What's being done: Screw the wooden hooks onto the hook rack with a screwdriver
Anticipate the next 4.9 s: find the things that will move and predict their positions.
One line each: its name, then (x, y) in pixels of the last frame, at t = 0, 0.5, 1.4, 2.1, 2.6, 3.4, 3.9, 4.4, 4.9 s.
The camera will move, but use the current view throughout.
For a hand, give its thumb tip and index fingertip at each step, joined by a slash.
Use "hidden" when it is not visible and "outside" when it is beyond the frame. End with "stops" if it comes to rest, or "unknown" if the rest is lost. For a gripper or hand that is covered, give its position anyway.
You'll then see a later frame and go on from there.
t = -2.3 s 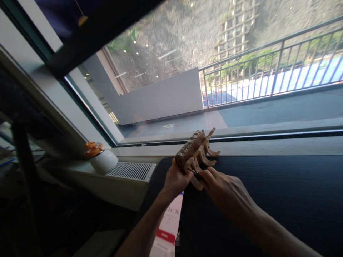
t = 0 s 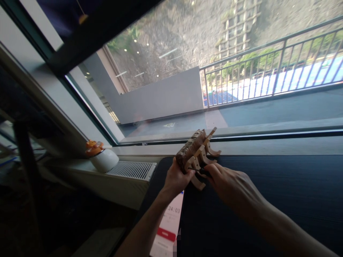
black-handled screwdriver: (204, 173) (208, 173) (207, 175) (203, 176) (204, 178) (204, 177) (201, 178) (207, 179) (206, 176)
right hand: (212, 176)/(208, 178) (212, 179)/(208, 171) (211, 178)/(211, 179) (211, 178)/(208, 179) (204, 172)/(204, 186) (204, 172)/(206, 185) (207, 181)/(205, 182) (211, 184)/(205, 175) (207, 171)/(211, 186)

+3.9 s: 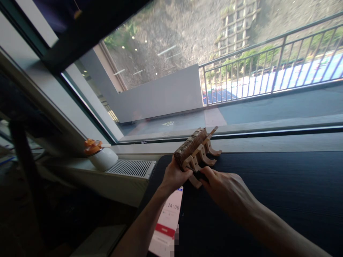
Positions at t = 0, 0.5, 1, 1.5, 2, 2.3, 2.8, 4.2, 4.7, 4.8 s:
wooden hook rack: (196, 152) (197, 152) (196, 153) (197, 153) (196, 152) (193, 151) (198, 153) (195, 163) (207, 176) (208, 176)
black-handled screwdriver: (200, 176) (206, 176) (205, 174) (202, 174) (205, 172) (208, 167) (206, 171) (187, 159) (177, 149) (177, 147)
left hand: (189, 171)/(184, 159) (190, 171)/(184, 158) (189, 170)/(184, 158) (190, 170)/(184, 158) (191, 170)/(184, 157) (192, 165)/(185, 155) (193, 167)/(187, 157) (192, 173)/(190, 164) (185, 175)/(185, 167) (185, 174)/(185, 166)
right hand: (206, 178)/(204, 179) (210, 181)/(204, 172) (206, 168)/(210, 183) (205, 176)/(203, 177) (206, 175)/(202, 172) (206, 169)/(203, 165) (204, 174)/(197, 169) (183, 159)/(186, 160) (174, 152)/(177, 156) (174, 151)/(176, 155)

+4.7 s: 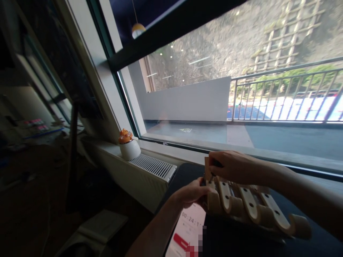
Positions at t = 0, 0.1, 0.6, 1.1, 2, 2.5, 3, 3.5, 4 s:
wooden hook rack: (245, 203) (246, 204) (235, 194) (239, 199) (237, 194) (220, 172) (227, 174) (223, 172) (222, 173)
black-handled screwdriver: (215, 163) (215, 160) (209, 160) (215, 164) (223, 162) (216, 197) (226, 200) (221, 199) (231, 194)
left hand: (219, 194)/(214, 183) (218, 193)/(213, 182) (209, 179)/(209, 175) (213, 182)/(211, 177) (217, 177)/(211, 168) (210, 186)/(204, 176) (217, 194)/(209, 175) (213, 189)/(206, 175) (212, 188)/(206, 175)
right hand: (212, 166)/(214, 170) (212, 164)/(213, 169) (205, 162)/(207, 165) (211, 165)/(212, 168) (215, 163)/(217, 165) (216, 196)/(216, 203) (228, 200)/(226, 207) (231, 209)/(218, 207) (235, 187)/(229, 194)

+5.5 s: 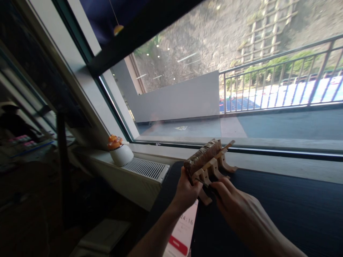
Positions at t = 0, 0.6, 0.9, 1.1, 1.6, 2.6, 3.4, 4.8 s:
wooden hook rack: (208, 166) (207, 164) (211, 167) (214, 168) (216, 169) (206, 162) (207, 164) (209, 166)
black-handled screwdriver: (213, 190) (221, 184) (221, 185) (220, 183) (211, 179) (195, 185) (217, 184) (211, 194)
right hand: (221, 195)/(212, 192) (219, 183)/(222, 194) (220, 184)/(220, 185) (221, 188)/(217, 178) (220, 188)/(210, 176) (199, 185)/(189, 178) (221, 184)/(212, 178) (220, 200)/(209, 197)

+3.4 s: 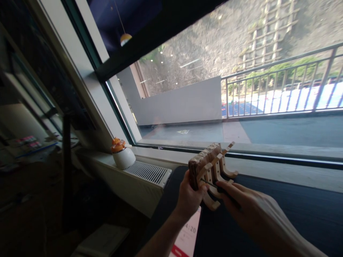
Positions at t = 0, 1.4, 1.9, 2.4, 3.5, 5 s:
wooden hook rack: (210, 169) (212, 171) (211, 171) (212, 172) (212, 171) (191, 162)
black-handled screwdriver: (221, 191) (215, 201) (223, 200) (222, 200) (221, 199) (222, 206)
left hand: (206, 185)/(200, 173) (208, 191)/(200, 178) (207, 189)/(200, 178) (206, 191)/(201, 180) (205, 190)/(200, 179) (191, 169)/(185, 166)
right hand: (225, 191)/(216, 185) (224, 208)/(212, 204) (225, 203)/(215, 192) (218, 193)/(221, 205) (233, 209)/(215, 195) (221, 204)/(218, 211)

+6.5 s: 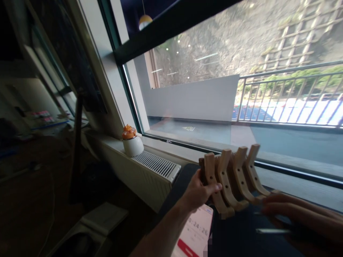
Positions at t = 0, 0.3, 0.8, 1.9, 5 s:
wooden hook rack: (230, 180) (250, 196) (248, 195) (291, 239) (283, 247)
black-handled screwdriver: (289, 233) (259, 248) (247, 235) (293, 241) hidden
left hand: (221, 186)/(212, 175) (239, 205)/(228, 185) (241, 202)/(233, 187) outside outside
right hand: (280, 226)/(259, 214) (271, 244)/(245, 233) (255, 234)/(241, 233) (295, 248)/(287, 243) unknown

